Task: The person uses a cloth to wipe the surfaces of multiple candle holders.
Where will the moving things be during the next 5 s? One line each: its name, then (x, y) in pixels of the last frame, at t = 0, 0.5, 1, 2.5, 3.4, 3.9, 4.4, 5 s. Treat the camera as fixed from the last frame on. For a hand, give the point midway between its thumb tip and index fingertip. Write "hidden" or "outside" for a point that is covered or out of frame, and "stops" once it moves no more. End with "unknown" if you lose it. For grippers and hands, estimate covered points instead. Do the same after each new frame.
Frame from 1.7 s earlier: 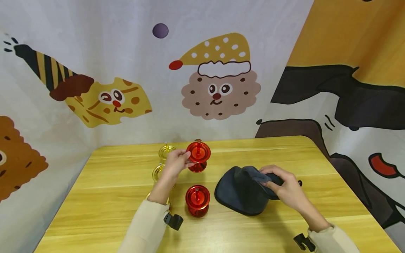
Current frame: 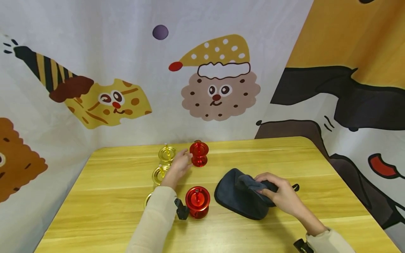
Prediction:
gold candle holder: (148, 201) (148, 201) (148, 201) (167, 194) (216, 168) (224, 178) (223, 178) (228, 176)
dark gray cloth: (244, 193) (244, 193) (245, 193) (245, 192) (238, 175) (234, 181) (234, 183) (239, 185)
left hand: (190, 152) (180, 138) (146, 150) (157, 186) (208, 161) (220, 165) (223, 168) (224, 171)
right hand: (258, 188) (259, 188) (259, 187) (260, 182) (249, 156) (236, 167) (236, 168) (245, 166)

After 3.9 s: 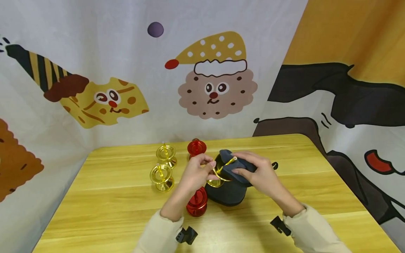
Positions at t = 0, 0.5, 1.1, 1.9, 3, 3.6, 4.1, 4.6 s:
gold candle holder: (219, 176) (218, 176) (224, 174) (220, 177) (227, 177) (223, 172) (224, 173) (227, 174)
dark gray cloth: (231, 179) (232, 181) (236, 183) (233, 183) (246, 184) (234, 181) stops
left hand: (217, 164) (220, 166) stops
right hand: (233, 164) (234, 166) (242, 164) (232, 171) (249, 163) (237, 173) stops

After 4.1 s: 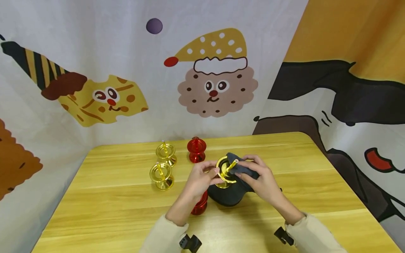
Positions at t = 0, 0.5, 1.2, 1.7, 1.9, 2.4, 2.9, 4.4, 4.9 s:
gold candle holder: (225, 173) (227, 174) (226, 174) (229, 181) (225, 173) (225, 172) (223, 169) (227, 165) (226, 164)
left hand: (222, 168) (223, 167) (221, 166) (225, 171) (223, 169) (222, 169) (221, 166) (219, 155) (227, 168)

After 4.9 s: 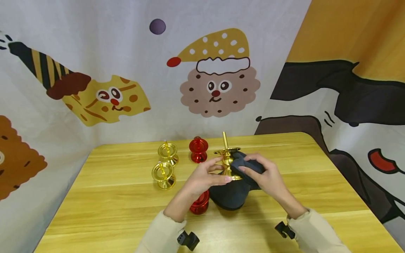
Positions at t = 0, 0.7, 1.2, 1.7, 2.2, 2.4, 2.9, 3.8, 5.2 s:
gold candle holder: (228, 164) (226, 166) (225, 166) (226, 165) (225, 166) (229, 164) (227, 167) (225, 165) (159, 203)
left hand: (229, 168) (227, 170) (228, 171) (231, 171) (230, 170) (228, 171) (224, 169) (217, 155) (148, 199)
right hand: (244, 166) (241, 167) (238, 167) (237, 168) (237, 168) (241, 167) (239, 169) (238, 173) (258, 170)

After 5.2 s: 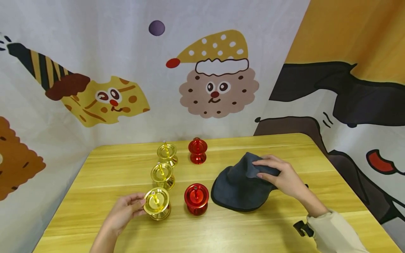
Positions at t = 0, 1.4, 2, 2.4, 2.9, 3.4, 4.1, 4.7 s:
gold candle holder: (163, 176) (163, 176) (162, 177) (159, 166) (191, 162) (220, 174) (222, 178) (226, 180)
dark gray cloth: (243, 185) (243, 188) (242, 188) (242, 188) (242, 186) (239, 185) (236, 190) (236, 193)
left hand: (147, 200) (152, 176) (152, 175) (150, 163) (184, 160) (216, 172) (221, 176) (225, 177)
right hand: (257, 171) (255, 176) (253, 177) (253, 175) (252, 170) (242, 169) (232, 174) (234, 179)

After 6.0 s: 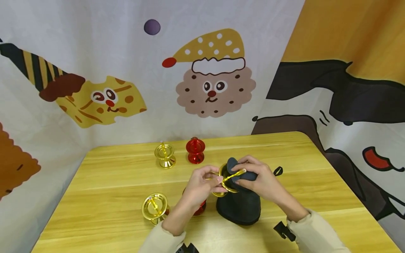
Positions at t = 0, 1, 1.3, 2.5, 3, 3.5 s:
dark gray cloth: (240, 195) (246, 187) (237, 184) stops
right hand: (235, 178) (247, 166) (238, 170) (236, 177) (237, 172) (235, 173)

